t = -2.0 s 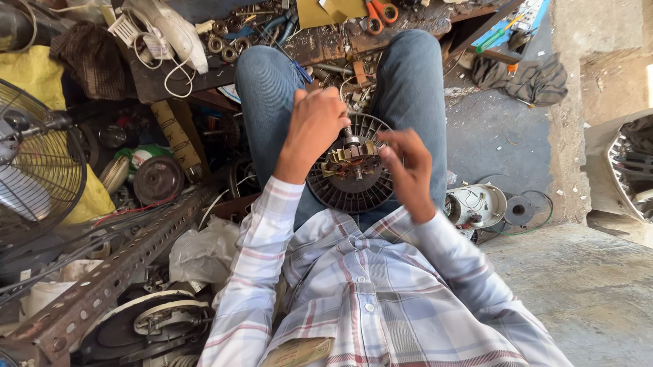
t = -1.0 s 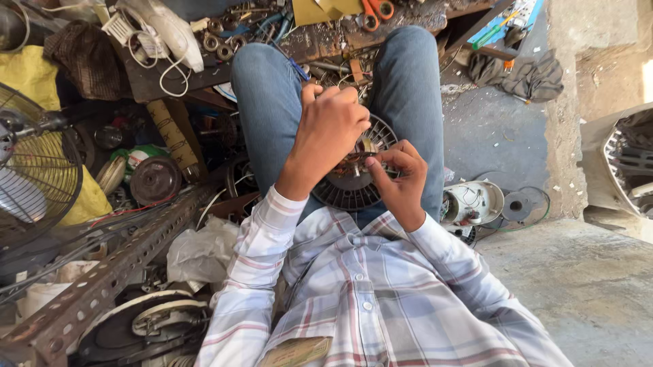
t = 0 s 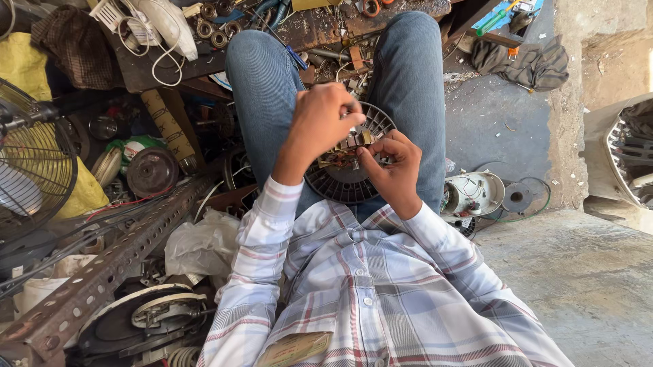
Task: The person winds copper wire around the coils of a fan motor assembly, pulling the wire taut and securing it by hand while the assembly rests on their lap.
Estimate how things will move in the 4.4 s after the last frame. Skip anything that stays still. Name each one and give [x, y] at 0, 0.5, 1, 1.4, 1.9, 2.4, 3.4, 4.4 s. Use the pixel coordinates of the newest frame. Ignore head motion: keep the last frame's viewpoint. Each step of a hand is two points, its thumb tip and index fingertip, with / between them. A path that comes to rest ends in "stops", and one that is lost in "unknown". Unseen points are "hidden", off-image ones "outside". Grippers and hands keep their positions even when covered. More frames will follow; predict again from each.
fan motor stator with shaft: [349, 153] [352, 145] [348, 145] [347, 145] [344, 141] [344, 141] [357, 139] [341, 133]
thin copper wire: hidden hidden hidden hidden hidden [239, 117] hidden [254, 111]
left hand: [365, 119]/[356, 118] [332, 120]/[321, 120] [328, 114]/[319, 114] [338, 119]/[328, 120] [328, 108]/[327, 110] [324, 165]/[310, 164] [351, 102]/[337, 102] [341, 161]/[331, 157]
right hand: [361, 150]/[371, 153] [375, 108]/[356, 128] [356, 156]/[358, 148] [346, 155]/[348, 148] [361, 143]/[377, 121] [351, 157]/[351, 152] [360, 149]/[361, 147] [369, 110]/[354, 113]

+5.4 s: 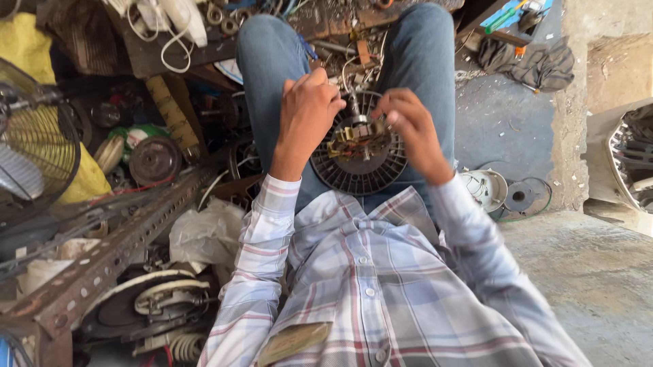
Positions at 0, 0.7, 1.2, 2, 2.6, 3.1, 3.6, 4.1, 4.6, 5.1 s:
fan motor stator with shaft: [358, 137] [359, 130] [374, 138] [357, 129] [358, 135] [364, 127] [367, 131] [352, 137] [356, 132] [351, 137]
thin copper wire: hidden hidden hidden hidden hidden hidden [294, 116] [296, 125] [298, 134] hidden
left hand: [345, 104]/[333, 103] [361, 163]/[355, 159] [371, 121]/[365, 126] [363, 166]/[359, 161] [367, 71]/[359, 76] [351, 135]/[341, 140] [365, 158]/[353, 161] [345, 97]/[334, 94] [361, 181]/[356, 179] [366, 92]/[357, 89]
right hand: [391, 117]/[380, 119] [385, 121]/[380, 108] [374, 143]/[376, 143] [380, 97]/[365, 111] [369, 148]/[373, 144] [384, 97]/[369, 117] [368, 164]/[371, 158] [370, 101]/[361, 119] [367, 173]/[358, 160] [373, 135]/[377, 135]

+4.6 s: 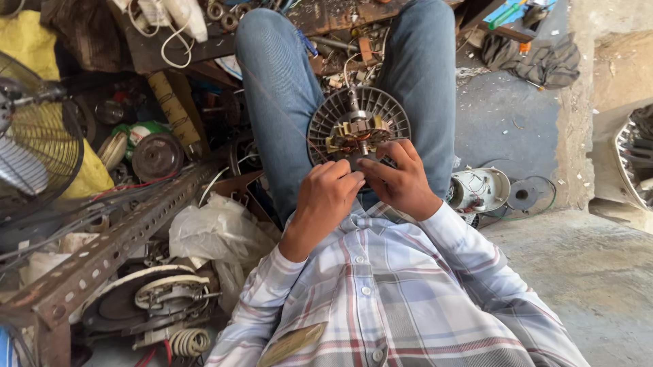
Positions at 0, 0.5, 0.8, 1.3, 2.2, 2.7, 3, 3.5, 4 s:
fan motor stator with shaft: [359, 133] [355, 138] [361, 132] [364, 128] [356, 128] [357, 136] [355, 133] [377, 136] [370, 127]
thin copper wire: [301, 135] hidden hidden hidden [283, 132] [288, 129] [291, 127] hidden hidden
left hand: [364, 182]/[359, 180] [370, 93]/[361, 90] [345, 102]/[335, 102] [367, 171]/[366, 167] [358, 170]/[355, 154] [334, 135]/[332, 134] [364, 178]/[361, 171] [371, 140]/[366, 144] [379, 111]/[372, 105]
right hand: [370, 174]/[361, 161] [377, 136]/[380, 136] [380, 101]/[365, 118] [370, 167]/[365, 157] [391, 98]/[370, 110] [371, 159]/[370, 145] [370, 159]/[371, 144] [372, 149]/[377, 148] [377, 135]/[386, 127]

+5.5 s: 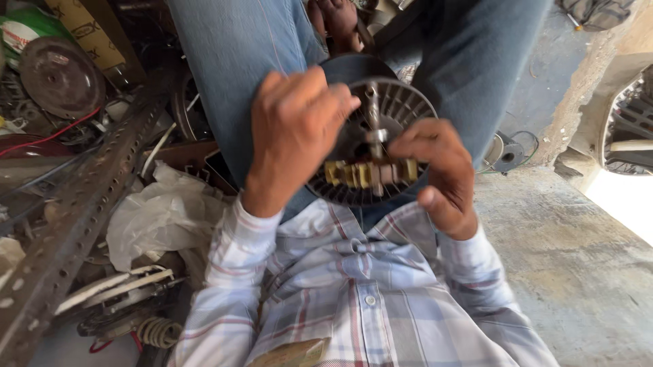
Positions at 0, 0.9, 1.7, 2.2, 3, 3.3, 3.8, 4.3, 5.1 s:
fan motor stator with shaft: [372, 172] [374, 169] [373, 189] [376, 212] [386, 239] [384, 225] [395, 193] [379, 196] [385, 196]
thin copper wire: hidden [259, 33] [258, 77] [258, 107] [277, 222] [299, 219] hidden hidden hidden
left hand: [361, 98]/[341, 98] [334, 68]/[329, 72] [353, 125]/[340, 136] [350, 146]/[336, 146] [361, 251]/[354, 248] [381, 249]/[370, 251] [385, 246]/[380, 248] [406, 210]/[393, 203] [373, 233]/[361, 231]
right hand: [417, 193]/[404, 157] [379, 180]/[393, 185] [381, 200]/[418, 164] [400, 231]/[382, 192] [435, 256]/[411, 205] [406, 246]/[398, 242] [387, 218]/[391, 214] [389, 206]/[393, 208] [412, 168]/[384, 171]

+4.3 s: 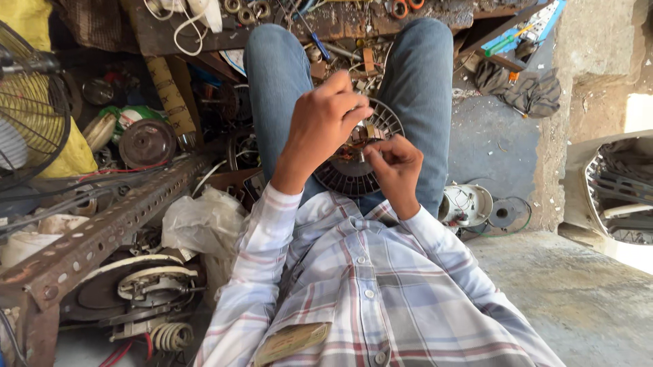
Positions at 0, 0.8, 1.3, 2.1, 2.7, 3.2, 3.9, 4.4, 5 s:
fan motor stator with shaft: [359, 143] [363, 139] [373, 142] [358, 145] [355, 139] stops
left hand: [370, 111]/[361, 107] [352, 154]/[343, 154] [364, 155]/[359, 154] [379, 125]/[367, 122] [349, 106]/[329, 107] [360, 192]/[354, 185] [346, 105]/[339, 105] [355, 173]/[352, 168] [359, 91]/[355, 93]
right hand: [368, 151]/[372, 154] [378, 106]/[360, 120] [359, 169]/[367, 160] [366, 148]/[372, 151] [384, 119]/[369, 126] [374, 155]/[366, 150] [379, 120]/[370, 118] [370, 143]/[368, 126] [374, 140]/[376, 139]

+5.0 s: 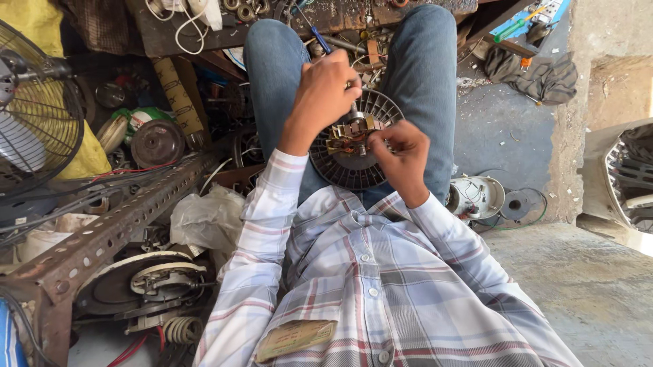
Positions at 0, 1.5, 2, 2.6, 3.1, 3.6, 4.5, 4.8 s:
fan motor stator with shaft: [353, 137] [355, 137] [356, 136] [370, 139] [350, 138] [355, 132] [355, 139] [354, 144]
thin copper wire: hidden hidden [286, 88] hidden hidden [302, 129] hidden hidden
left hand: [358, 87]/[353, 89] [332, 100]/[323, 101] [341, 129]/[331, 129] [357, 135]/[353, 141] [341, 104]/[332, 104] [357, 181]/[352, 174] [351, 105]/[342, 103] [335, 121]/[325, 123]
right hand: [374, 136]/[376, 135] [371, 100]/[360, 113] [369, 97]/[359, 114] [363, 157]/[366, 153] [370, 111]/[364, 121] [363, 160]/[358, 152] [376, 134]/[375, 133] [370, 102]/[360, 119]

